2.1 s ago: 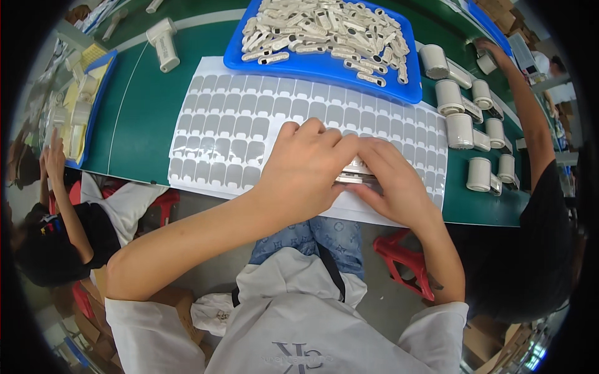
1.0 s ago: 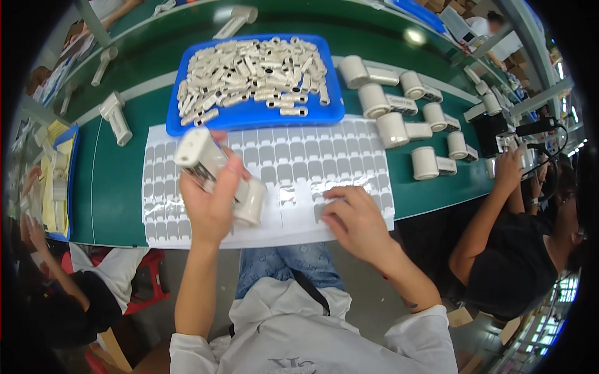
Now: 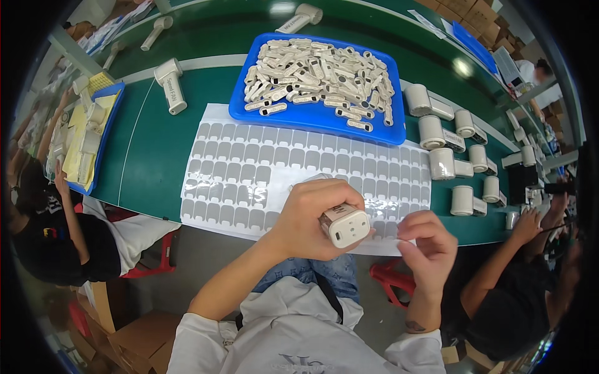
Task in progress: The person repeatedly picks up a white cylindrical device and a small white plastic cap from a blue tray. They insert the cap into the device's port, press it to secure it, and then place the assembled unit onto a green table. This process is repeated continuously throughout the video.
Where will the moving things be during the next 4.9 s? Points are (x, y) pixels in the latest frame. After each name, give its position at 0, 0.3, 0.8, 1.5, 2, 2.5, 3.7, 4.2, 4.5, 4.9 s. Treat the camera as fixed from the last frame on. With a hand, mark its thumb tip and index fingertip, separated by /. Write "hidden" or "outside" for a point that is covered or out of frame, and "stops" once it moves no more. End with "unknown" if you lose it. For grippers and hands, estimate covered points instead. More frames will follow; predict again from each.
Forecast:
white handheld fan: (343, 223) (342, 229) (342, 228) (344, 227) (242, 143) (126, 110) stops
white handheld fan: (467, 201) (467, 201) (467, 201) (467, 201) (467, 201) (467, 201) (327, 189) (306, 171) (333, 192) (325, 189)
small white plastic cap with black circle: hidden hidden hidden hidden hidden hidden (350, 114) (362, 197) (358, 184) (344, 190)
gray sticker: (402, 239) (356, 242) (355, 240) (357, 236) hidden hidden hidden hidden hidden hidden
left hand: (360, 233)/(355, 213) (354, 238)/(354, 217) (356, 239)/(355, 217) (357, 238)/(358, 213) (262, 163)/(252, 124) (135, 131)/(130, 109) (316, 216)/(314, 147) (348, 213)/(357, 188) (331, 206)/(345, 172) (327, 202)/(337, 179)
right hand: (391, 247)/(397, 238) (362, 249)/(385, 192) (358, 246)/(378, 190) (361, 243)/(378, 195) (400, 217)/(400, 193) (471, 222)/(473, 190) (350, 116)/(350, 105) (368, 193)/(366, 186) (361, 196)/(361, 175) (349, 199)/(348, 184)

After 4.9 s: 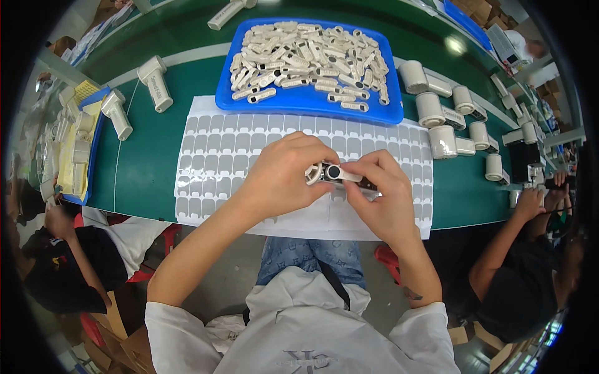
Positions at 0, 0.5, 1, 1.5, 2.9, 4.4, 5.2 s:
white handheld fan: (323, 175) (322, 178) (345, 187) (337, 202) (341, 189) (319, 265) (333, 239)
small white plastic cap with black circle: (343, 174) (337, 175) (344, 197) (335, 210) (339, 199) hidden hidden
left hand: (325, 188)/(334, 163) (323, 186)/(330, 164) (321, 205)/(334, 190) (319, 207)/(336, 184) (326, 205)/(331, 173) (333, 271)/(316, 249) (311, 197)/(305, 190)
right hand: (349, 183)/(347, 168) (353, 187)/(346, 171) (349, 202)/(349, 170) (340, 216)/(345, 182) (342, 207)/(344, 173) (311, 302)/(305, 282) (346, 228)/(337, 225)

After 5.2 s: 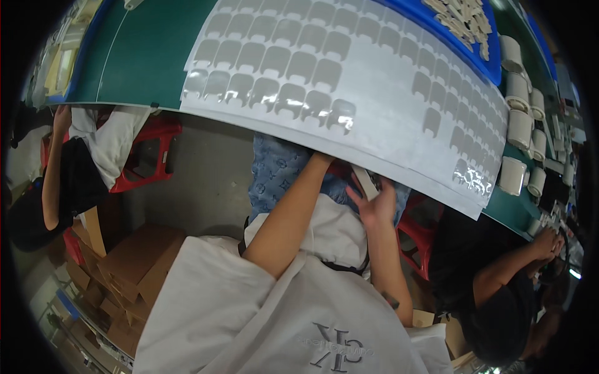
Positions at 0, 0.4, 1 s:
white handheld fan: (363, 180) (341, 156) hidden
left hand: (348, 126)/(343, 115) (336, 112)/(329, 101) (325, 125)/(317, 110)
right hand: (382, 173)/(371, 166) (372, 143)/(365, 141) (360, 137)/(349, 132)

